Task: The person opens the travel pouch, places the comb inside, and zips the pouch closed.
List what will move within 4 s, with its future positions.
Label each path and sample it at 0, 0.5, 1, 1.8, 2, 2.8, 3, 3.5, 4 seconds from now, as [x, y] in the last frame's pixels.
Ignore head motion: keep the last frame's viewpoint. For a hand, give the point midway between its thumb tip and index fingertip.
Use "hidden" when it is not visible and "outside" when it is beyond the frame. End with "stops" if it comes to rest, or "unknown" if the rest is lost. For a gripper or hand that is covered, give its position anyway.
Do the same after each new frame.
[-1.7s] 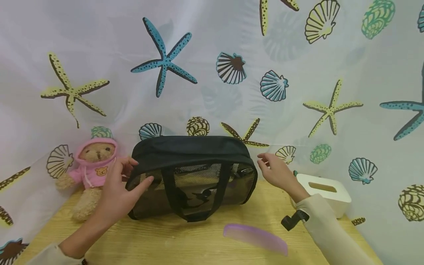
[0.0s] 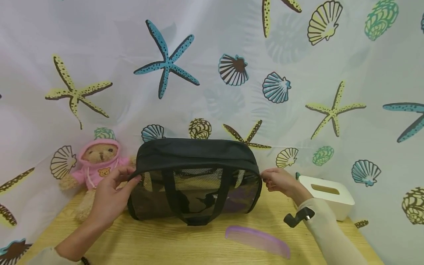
right hand: [246, 172] [247, 169] [247, 166] [242, 159] [241, 159] [237, 158] [235, 157] [231, 155] [225, 154]

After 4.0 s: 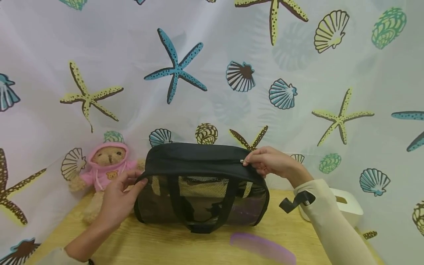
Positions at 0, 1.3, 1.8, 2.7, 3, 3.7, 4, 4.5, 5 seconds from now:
right hand: [232, 159] [217, 155] [214, 154] [202, 153] [201, 152] [187, 153] [181, 153] [172, 153] [165, 154]

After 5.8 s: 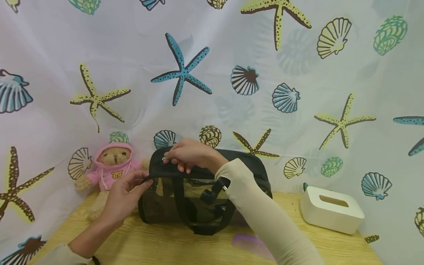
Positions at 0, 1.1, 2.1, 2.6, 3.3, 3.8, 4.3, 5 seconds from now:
left hand: [147, 173] [149, 170] [177, 163] [179, 163] stops
right hand: [159, 157] [167, 163] [178, 166] [185, 167] [202, 167] [219, 167] [231, 170] [249, 173]

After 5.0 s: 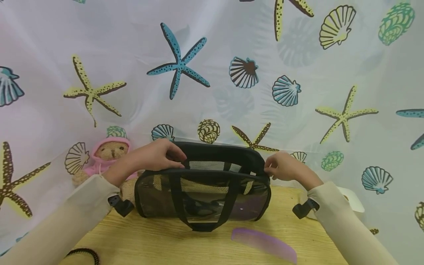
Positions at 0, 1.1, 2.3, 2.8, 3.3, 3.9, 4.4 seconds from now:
purple plastic comb: [265, 242] [258, 243] [209, 257] [205, 255] [203, 253] [204, 251] [204, 244]
right hand: [248, 168] [255, 235] [219, 249] [209, 241] [205, 238] [203, 236] [207, 227]

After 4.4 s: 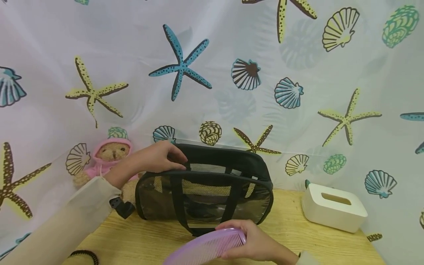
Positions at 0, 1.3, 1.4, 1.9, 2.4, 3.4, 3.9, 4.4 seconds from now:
purple plastic comb: [205, 248] [231, 155] [234, 151] [234, 151] [227, 162] [223, 172] [218, 174] [214, 176]
right hand: [208, 230] [233, 150] [236, 148] [234, 149] [227, 157] [224, 160] [221, 161] [217, 163]

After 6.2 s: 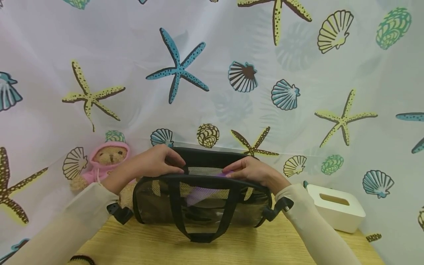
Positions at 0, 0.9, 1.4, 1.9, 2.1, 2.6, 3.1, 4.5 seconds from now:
purple plastic comb: [207, 191] [204, 205] [204, 205] [204, 205] [204, 205] [204, 205] [204, 205] hidden
left hand: [176, 166] [175, 165] [161, 160] [144, 177] stops
right hand: [213, 169] [211, 169] [197, 162] [172, 162] [164, 164] [159, 165] [158, 161] [181, 156]

